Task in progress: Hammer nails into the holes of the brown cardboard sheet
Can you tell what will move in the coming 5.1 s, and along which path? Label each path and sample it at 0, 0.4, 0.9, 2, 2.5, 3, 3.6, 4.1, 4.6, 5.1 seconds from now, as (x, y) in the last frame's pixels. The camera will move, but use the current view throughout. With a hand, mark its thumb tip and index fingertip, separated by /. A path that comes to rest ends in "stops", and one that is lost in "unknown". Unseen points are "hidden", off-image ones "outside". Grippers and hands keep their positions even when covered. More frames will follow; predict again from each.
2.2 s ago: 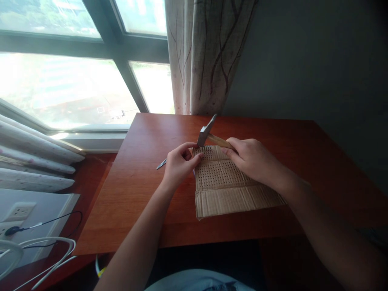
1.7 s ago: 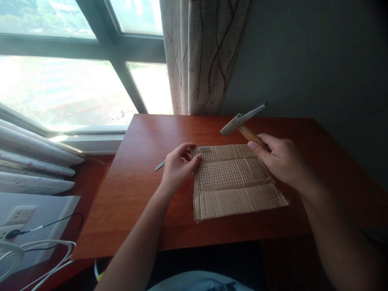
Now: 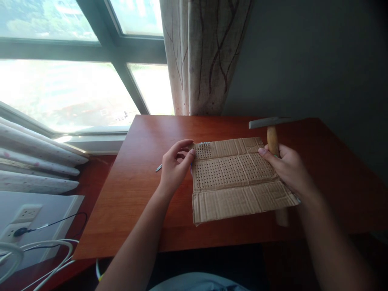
wooden-handled hammer: (273, 143) (277, 144) (269, 146) (284, 143) (329, 141) (347, 144) (352, 149) (350, 148) stops
steel nail: (159, 167) (159, 167) (159, 167) (159, 167) (159, 167) (159, 167) (159, 167) (164, 160) stops
left hand: (196, 151)/(193, 143) (197, 152)/(195, 143) (197, 153)/(192, 141) (202, 156)/(198, 142) (201, 156)/(199, 147) (169, 152)/(169, 151) (162, 166)/(159, 170) (163, 166)/(160, 171) (164, 164)/(162, 168) (163, 161)/(163, 161)
right hand: (258, 149)/(263, 154) (263, 151)/(267, 156) (255, 151)/(259, 156) (274, 143)/(273, 151) (308, 143)/(306, 154) (322, 145)/(317, 160) (326, 147)/(321, 162) (321, 147)/(320, 162) (318, 148)/(319, 162) (317, 146)/(319, 159)

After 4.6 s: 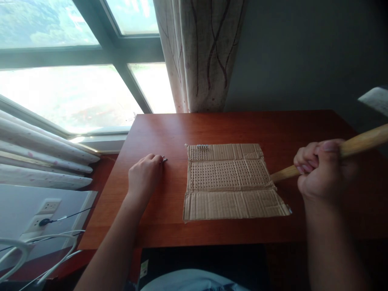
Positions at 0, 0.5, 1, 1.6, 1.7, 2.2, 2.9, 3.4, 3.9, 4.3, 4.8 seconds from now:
wooden-handled hammer: (358, 143) (357, 143) (292, 153) (284, 152) (284, 152) (284, 150) (229, 130) (214, 133) (215, 135) (216, 135) (215, 131)
steel nail: (162, 158) (161, 157) (193, 140) (193, 142) (193, 142) (192, 142) (193, 143) (192, 145) stops
left hand: (162, 162)/(161, 166) (161, 159)/(161, 159) (195, 143)/(193, 141) (194, 144)/(196, 143) (194, 145)/(195, 143) (193, 145)/(195, 144) (194, 145)/(197, 144) (193, 146)/(196, 145) (197, 150)/(196, 145) (197, 157)/(197, 148) (198, 157)/(197, 148)
right hand: (321, 143)/(323, 159) (320, 141)/(323, 156) (280, 157)/(277, 160) (270, 155)/(268, 163) (270, 155)/(267, 162) (272, 154)/(268, 158) (230, 138)/(239, 149) (217, 140)/(227, 149) (217, 142)/(224, 150) (218, 142)/(226, 151) (217, 140)/(228, 150)

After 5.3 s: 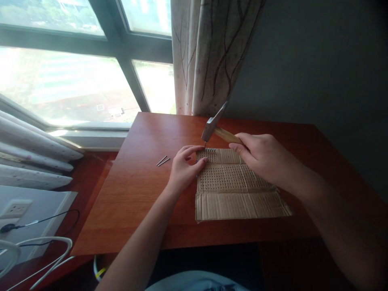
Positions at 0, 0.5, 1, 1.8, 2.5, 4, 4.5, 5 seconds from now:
wooden-handled hammer: (228, 137) (225, 140) (226, 138) (222, 144) (281, 163) stops
perforated brown cardboard sheet: (237, 181) (237, 181) (237, 181) (237, 181) (237, 181) (243, 182) (243, 183) (244, 189)
left hand: (206, 159)/(204, 149) (205, 158)/(204, 148) (205, 159)/(204, 149) (206, 158)/(203, 149) (203, 155)/(198, 143) (203, 163)/(202, 146) (203, 167)/(204, 146) (202, 164)/(203, 146)
right hand: (230, 145)/(238, 154) (228, 147)/(235, 155) (228, 146)/(234, 154) (225, 151)/(230, 158) (267, 167)/(273, 173) (269, 165)/(272, 170) (268, 166)/(271, 171) (270, 168)/(272, 173)

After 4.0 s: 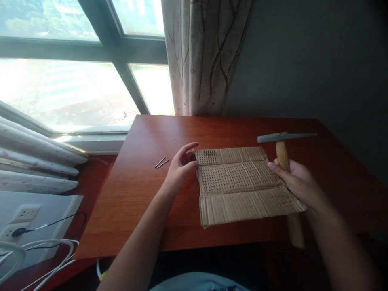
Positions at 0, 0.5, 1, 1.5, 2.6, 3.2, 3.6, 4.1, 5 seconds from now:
wooden-handled hammer: (283, 158) (283, 160) (284, 161) (282, 160) (282, 156) (300, 154) (302, 158) (302, 159) (302, 162)
steel nail: (162, 164) (162, 164) (162, 164) (162, 164) (162, 164) (162, 164) (165, 164) (167, 163) (199, 146)
left hand: (200, 163)/(199, 146) (200, 167)/(201, 146) (199, 164)/(200, 146) (200, 163)/(200, 146) (204, 161)/(202, 147) (204, 158)/(200, 145) (174, 150)/(171, 143) (164, 164)/(165, 165) (201, 148)/(199, 147)
right hand: (268, 163)/(272, 168) (268, 164)/(271, 169) (269, 166)/(273, 171) (267, 165)/(274, 171) (267, 160)/(272, 165) (286, 156)/(291, 170) (290, 161)/(294, 174) (290, 162)/(294, 177) (291, 165)/(294, 179)

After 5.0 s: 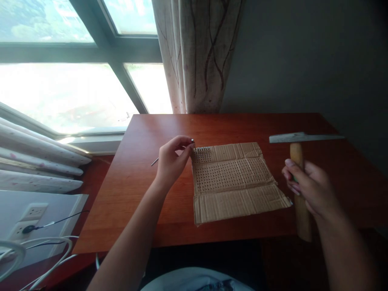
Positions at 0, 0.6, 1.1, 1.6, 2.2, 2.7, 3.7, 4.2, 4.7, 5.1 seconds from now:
wooden-handled hammer: (297, 158) (296, 158) (295, 158) (279, 145) (217, 137) (216, 135) (216, 134) (214, 132) (206, 120) (210, 125)
left hand: (194, 146)/(193, 145) (194, 147)/(194, 145) (194, 148)/(195, 146) (194, 148)/(195, 147) (193, 148)/(197, 147) (193, 149)/(196, 148) (201, 159)/(197, 147) stops
right hand: (285, 161)/(289, 176) (285, 161)/(289, 175) (283, 161)/(289, 176) (264, 152)/(275, 164) (218, 144)/(236, 153) (216, 144)/(232, 153) (217, 144)/(231, 152) (217, 142)/(231, 150) (206, 127)/(225, 133) (210, 132)/(230, 140)

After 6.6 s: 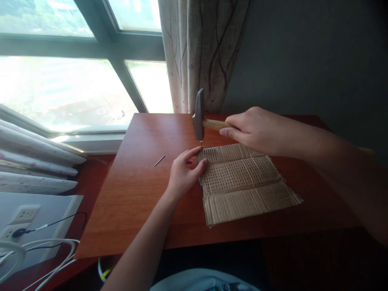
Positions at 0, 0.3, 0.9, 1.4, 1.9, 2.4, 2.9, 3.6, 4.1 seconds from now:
wooden-handled hammer: (217, 125) (217, 123) (218, 130) (219, 131) (219, 127) (218, 135) (218, 138) (224, 136) (295, 148)
right hand: (220, 132)/(235, 143) (221, 130)/(234, 140) (222, 135)/(238, 146) (223, 139)/(236, 147) (225, 135)/(238, 145) (224, 140)/(234, 149) (222, 145)/(232, 152) (228, 143)/(239, 153) (280, 155)/(277, 160)

